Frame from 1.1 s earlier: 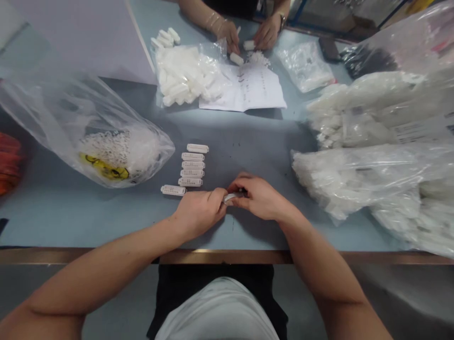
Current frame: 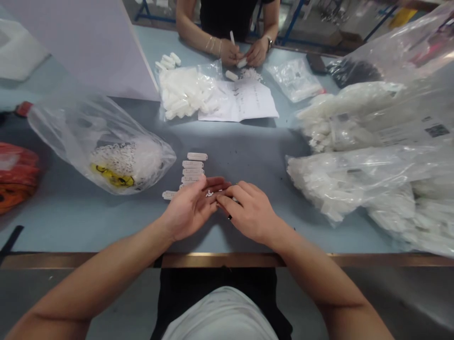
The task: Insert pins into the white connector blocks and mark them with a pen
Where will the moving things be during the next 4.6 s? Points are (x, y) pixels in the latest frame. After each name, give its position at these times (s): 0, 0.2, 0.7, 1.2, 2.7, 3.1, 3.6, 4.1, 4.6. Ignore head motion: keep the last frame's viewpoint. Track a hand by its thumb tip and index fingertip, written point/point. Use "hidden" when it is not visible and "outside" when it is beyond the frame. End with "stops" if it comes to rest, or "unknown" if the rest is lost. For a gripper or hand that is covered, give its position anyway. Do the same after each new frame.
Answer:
black pen: (229, 216) (227, 213) (224, 214) (242, 211) (246, 197) (244, 198) (244, 199) (246, 194) (245, 202)
left hand: (205, 177)/(222, 181) (208, 178)/(225, 182) (215, 184)/(227, 185) (224, 191)/(225, 197) (226, 205)/(220, 197) (227, 205)/(220, 199) (228, 207)/(221, 202) stops
right hand: (226, 203)/(221, 201) (226, 203)/(223, 204) (229, 204)/(225, 206) (237, 202)/(232, 204) (237, 195)/(232, 198) (235, 197)/(232, 199) (237, 200)/(233, 202) (234, 202)/(234, 201) (240, 201)/(235, 205)

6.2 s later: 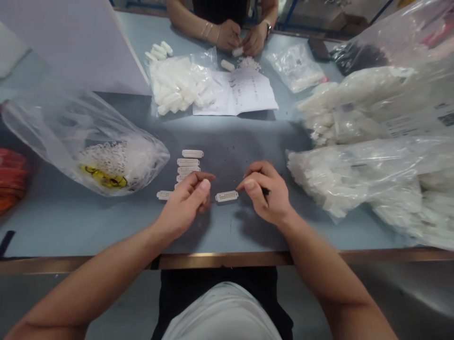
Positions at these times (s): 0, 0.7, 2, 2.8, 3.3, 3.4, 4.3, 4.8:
black pen: (264, 191) (236, 206) (252, 192) (241, 204) (243, 205) (246, 205) (243, 217) (232, 217)
left hand: (209, 183)/(213, 181) (203, 181)/(225, 182) (220, 203)/(214, 189) (223, 205)/(216, 197) (223, 204)/(215, 198) (223, 205)/(215, 198) (201, 176)/(219, 182) (204, 183)/(227, 179)
right hand: (246, 181)/(239, 188) (227, 198)/(223, 197) (244, 186)/(240, 189) (240, 193)/(235, 198) (241, 193)/(232, 197) (244, 194)/(231, 196) (233, 200)/(221, 194) (224, 203)/(216, 202)

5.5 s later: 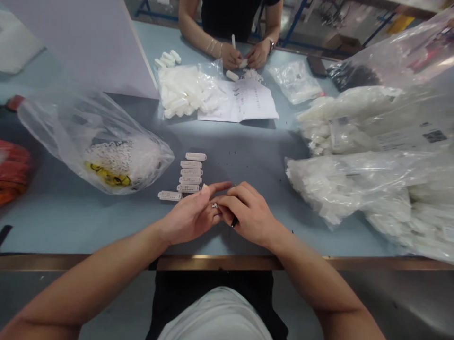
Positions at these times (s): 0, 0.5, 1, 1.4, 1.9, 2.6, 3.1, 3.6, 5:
black pen: (233, 221) (259, 190) (249, 196) (244, 203) (241, 206) (247, 190) (245, 189) (235, 211) (247, 194)
bunch of small metal pins: (215, 206) hidden hidden hidden hidden hidden hidden (211, 197) hidden
left hand: (209, 185)/(232, 186) (217, 194)/(218, 189) (223, 208)/(218, 193) (224, 207)/(215, 201) (225, 208)/(216, 203) (223, 207)/(215, 202) (225, 210)/(216, 194) (200, 174)/(225, 182) (222, 208)/(216, 200)
right hand: (227, 206)/(219, 206) (248, 189)/(244, 189) (247, 194)/(234, 196) (242, 198)/(233, 201) (240, 197)/(231, 203) (234, 193)/(232, 196) (231, 192)/(233, 195) (231, 199)/(223, 192) (239, 200)/(235, 200)

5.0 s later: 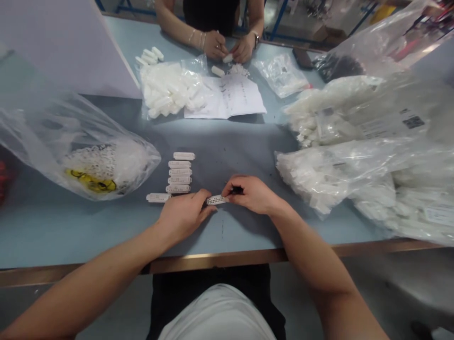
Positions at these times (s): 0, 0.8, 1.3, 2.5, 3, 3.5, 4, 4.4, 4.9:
black pen: (237, 191) (234, 193) (235, 188) (217, 215) (236, 197) (241, 186) (235, 189) (232, 189) (239, 195)
left hand: (213, 207)/(207, 199) (215, 208)/(207, 203) (213, 206)/(205, 201) (187, 177)/(217, 179) (200, 185)/(217, 193) (212, 204)/(209, 192) (213, 206)/(207, 200) (215, 207)/(207, 202) (214, 206)/(207, 199)
right hand: (229, 198)/(225, 198) (229, 201)/(226, 201) (225, 196)/(223, 194) (216, 204)/(206, 201) (231, 195)/(224, 194) (233, 187)/(227, 187) (226, 197)/(223, 196) (226, 199)/(226, 198) (231, 196)/(221, 194)

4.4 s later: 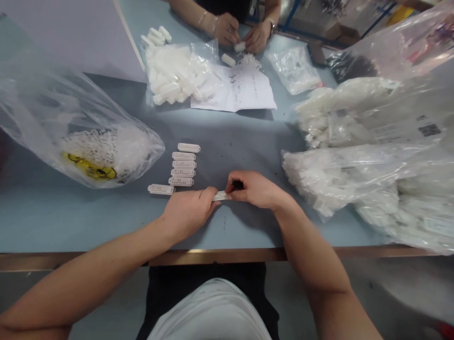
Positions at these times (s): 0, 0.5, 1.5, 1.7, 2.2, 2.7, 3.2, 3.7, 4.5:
black pen: (238, 185) (245, 192) (223, 210) (220, 211) (236, 206) (242, 200) (243, 187) (238, 190) (248, 195)
left hand: (218, 202)/(210, 197) (218, 201)/(210, 193) (185, 163)/(220, 169) (188, 166)/(221, 169) (218, 188)/(219, 193) (220, 191)/(216, 199) (216, 204)/(210, 188) (218, 203)/(211, 195) (216, 200)/(209, 192)
right hand: (231, 195)/(230, 194) (236, 192)/(226, 189) (221, 197)/(208, 192) (219, 198)/(211, 198) (231, 193)/(221, 189) (226, 193)/(222, 192) (238, 187)/(233, 188) (235, 191)/(230, 192) (238, 192)/(227, 190)

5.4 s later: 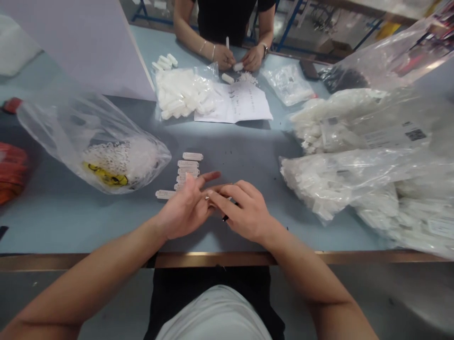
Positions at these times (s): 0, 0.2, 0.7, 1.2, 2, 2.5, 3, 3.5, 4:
black pen: (225, 217) (220, 219) (221, 221) (233, 214) (245, 209) (247, 196) (242, 199) (240, 201) (243, 206)
left hand: (190, 169)/(221, 175) (193, 175)/(222, 177) (198, 180)/(225, 180) (220, 198)/(220, 201) (222, 202)/(216, 212) (218, 206)/(213, 190) (218, 205)/(213, 197) stops
right hand: (224, 204)/(209, 197) (221, 206)/(210, 205) (219, 209)/(218, 212) (228, 203)/(221, 201) (228, 206)/(226, 205) (240, 194)/(236, 197) (238, 194)/(234, 200) (239, 194)/(233, 200) (239, 198)/(230, 198)

